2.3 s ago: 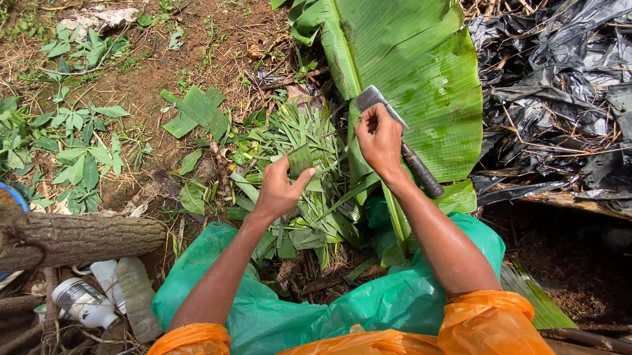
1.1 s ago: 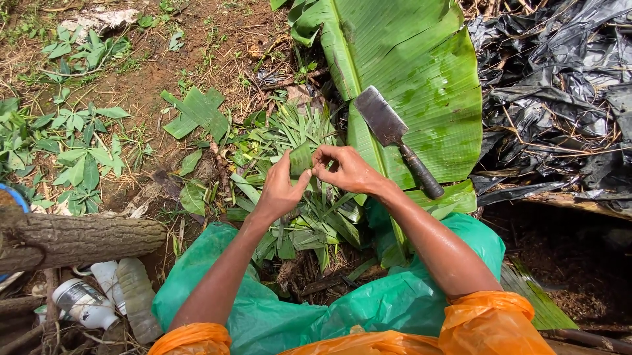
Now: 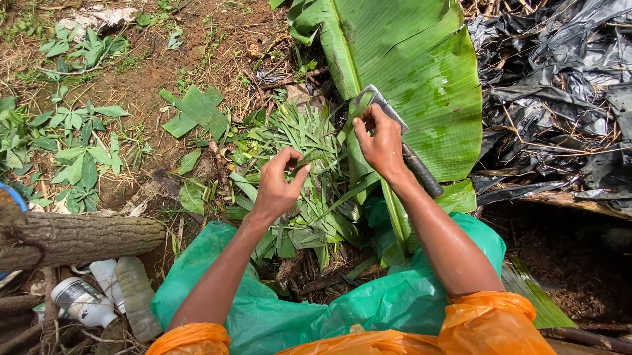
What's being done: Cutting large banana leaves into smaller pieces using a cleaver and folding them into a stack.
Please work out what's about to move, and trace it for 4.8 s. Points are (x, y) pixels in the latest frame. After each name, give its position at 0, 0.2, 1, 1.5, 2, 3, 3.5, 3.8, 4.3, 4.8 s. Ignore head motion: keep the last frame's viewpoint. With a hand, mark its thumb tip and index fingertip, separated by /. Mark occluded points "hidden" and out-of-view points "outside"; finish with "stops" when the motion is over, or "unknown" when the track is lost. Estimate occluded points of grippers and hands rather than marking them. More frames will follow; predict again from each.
cleaver with dark handle: (403, 133) (403, 133) (403, 133) (403, 133) (403, 133) (392, 135) (394, 152) (391, 229) (397, 207) (383, 199)
large banana leaf: (405, 79) (405, 79) (405, 79) (405, 79) (405, 79) (405, 79) (405, 79) (405, 79) (405, 79) (414, 164)
small folded leaf piece: (302, 161) (298, 151) (311, 154) (361, 112) hidden hidden hidden hidden hidden hidden
left hand: (306, 168)/(305, 167) (303, 161)/(303, 159) (307, 165)/(305, 160) (304, 164)/(304, 160) (302, 164)/(297, 143) (311, 181)/(300, 147) (336, 208)/(326, 176) (345, 204)/(332, 174) (355, 185)/(343, 161) (356, 163)/(353, 147)
right hand: (357, 123)/(362, 123) (334, 141)/(336, 130) (307, 168)/(312, 166) (354, 124)/(356, 125) (345, 137)/(337, 118) (409, 170)/(428, 154) (395, 170)/(381, 178) (383, 273)/(375, 262) (363, 246)/(369, 244) (339, 227)/(344, 233)

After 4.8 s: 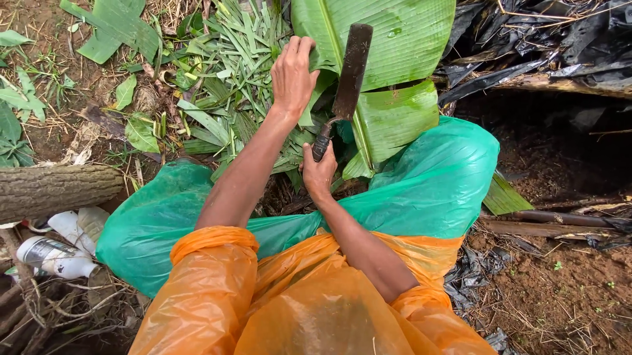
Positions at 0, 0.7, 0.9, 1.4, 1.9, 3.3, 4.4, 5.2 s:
cleaver with dark handle: (346, 99) (332, 84) (331, 69) (328, 31) outside outside (318, 82) (318, 82)
large banana leaf: (380, 54) (380, 46) (376, 39) (372, 33) (371, 37) (321, 14) stops
broad banana leaf section: hidden hidden hidden hidden (302, 30) (217, 28) (234, 13) (217, 17)
left hand: (318, 68)/(311, 45) (309, 48)/(315, 51) (306, 50)/(313, 52) (310, 54)/(310, 60) (314, 58)/(312, 62) (192, 35)/(180, 14) (171, 5)/outside (170, 33)/(169, 29)
right hand: (306, 143)/(312, 149) (295, 131)/(298, 125) (287, 117)/(312, 113) (291, 102)/(307, 92) (340, 99)/(350, 92) (360, 53)/(370, 44) (251, 88)/(265, 96) (239, 88)/(247, 85)

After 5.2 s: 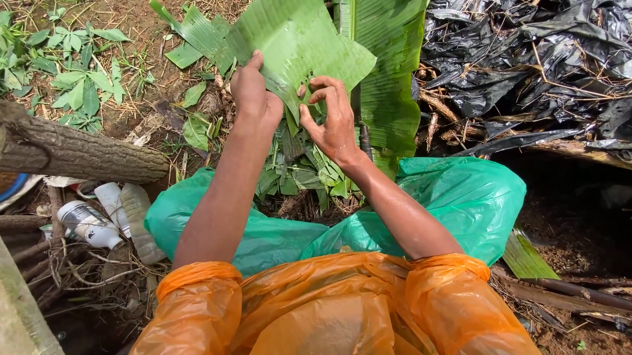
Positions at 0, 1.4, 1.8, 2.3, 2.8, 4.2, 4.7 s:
broad banana leaf section: (298, 49) (307, 51) (328, 65) (311, 70) (322, 78) (236, 46) (305, 102)
narrow rectangular leaf piece: hidden hidden hidden hidden hidden (339, 96) (345, 44)
left hand: (260, 54)/(259, 52) (295, 81)/(292, 65) (301, 99)/(305, 69) (285, 94)/(286, 70) (291, 100)/(301, 72) (204, 60)/(198, 53) (284, 104)/(272, 106)
right hand: (304, 105)/(313, 103) (305, 101)/(309, 94) (304, 106)/(305, 99) (399, 42)/(396, 35) (409, 39)/(404, 33) (357, 104)/(359, 97) (366, 65)/(361, 62)

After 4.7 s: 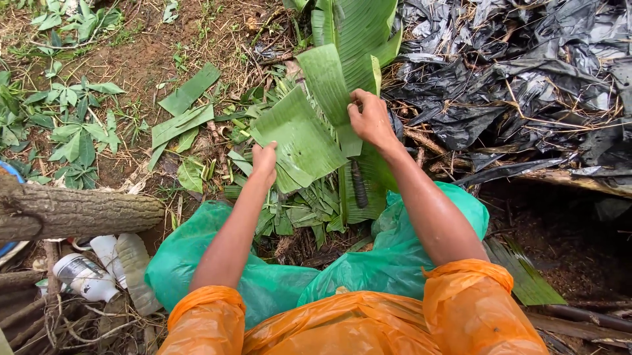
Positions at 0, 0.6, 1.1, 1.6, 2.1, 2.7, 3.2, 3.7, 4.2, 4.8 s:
broad banana leaf section: (296, 140) (307, 169) stops
narrow rectangular leaf piece: (329, 91) (340, 79) (310, 84) (308, 112) (289, 133) (283, 128) (283, 127) (265, 123) (278, 125) (286, 129)
left hand: (275, 145)/(263, 146) (288, 113)/(259, 82) (383, 177)/(386, 122) (286, 98)/(262, 89) (301, 122)/(301, 116) (292, 133)/(287, 125) (295, 132)/(294, 124) (268, 133)/(266, 122) (285, 128)/(285, 119) (293, 131)/(293, 126)
right hand: (350, 108)/(346, 106) (365, 100)/(354, 78) (336, 96)/(337, 91) (322, 100)/(323, 99) (307, 118)/(308, 118) (302, 128)/(302, 122) (323, 108)/(325, 106) (418, 52)/(417, 45) (289, 124)/(289, 117) (305, 120)/(307, 116)

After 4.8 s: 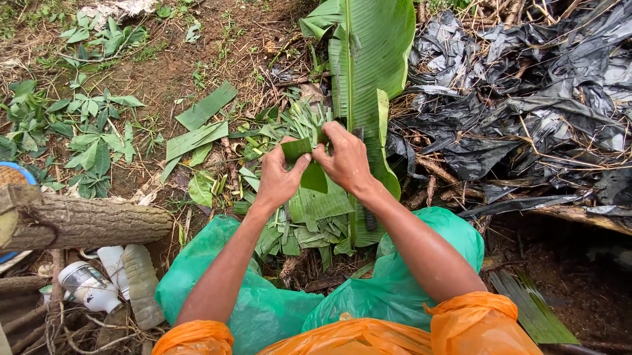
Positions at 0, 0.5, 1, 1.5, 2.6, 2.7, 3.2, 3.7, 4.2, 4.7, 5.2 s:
narrow rectangular leaf piece: (301, 155) (290, 156) (292, 159) (297, 150) (283, 153) (287, 151) (294, 145) (298, 150) (295, 156) (295, 147) (306, 148)
left hand: (308, 157)/(308, 152) (294, 168)/(287, 152) (296, 159)/(298, 144) (303, 153)/(300, 138) (292, 152)/(291, 144) (294, 152)/(295, 145) (303, 153)/(300, 147) (304, 157)/(302, 151) (295, 166)/(293, 159) (298, 150)/(293, 145) (307, 156)/(304, 152)
right hand: (320, 146)/(322, 143) (434, 89)/(439, 88) (341, 119)/(328, 127) (309, 152)/(311, 149) (416, 91)/(417, 84) (363, 98)/(363, 98) (307, 157)/(305, 151) (362, 114)/(359, 113) (418, 93)/(418, 86) (300, 152)/(302, 145) (314, 154)/(318, 148)

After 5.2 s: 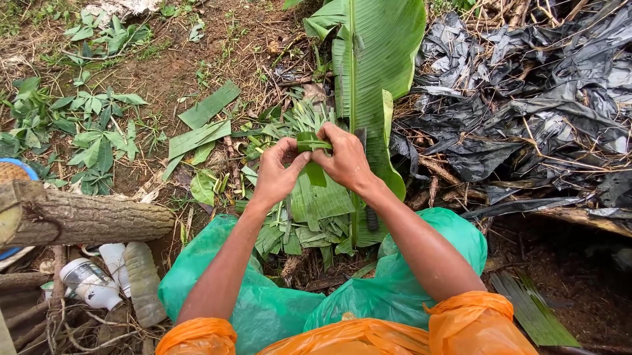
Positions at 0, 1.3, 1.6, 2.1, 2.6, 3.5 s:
narrow rectangular leaf piece: (310, 145) (307, 144) (313, 147) (432, 112) (383, 94) (314, 148)
left hand: (311, 153)/(308, 149) (306, 152)/(303, 148) (309, 155)/(307, 152) (292, 173)/(292, 170) (298, 154)/(297, 153) (310, 154)/(306, 149)
right hand: (317, 151)/(321, 145) (310, 154)/(312, 150) (318, 153)/(321, 145) (485, 82)/(488, 78) (364, 99)/(365, 98) (312, 160)/(314, 152)

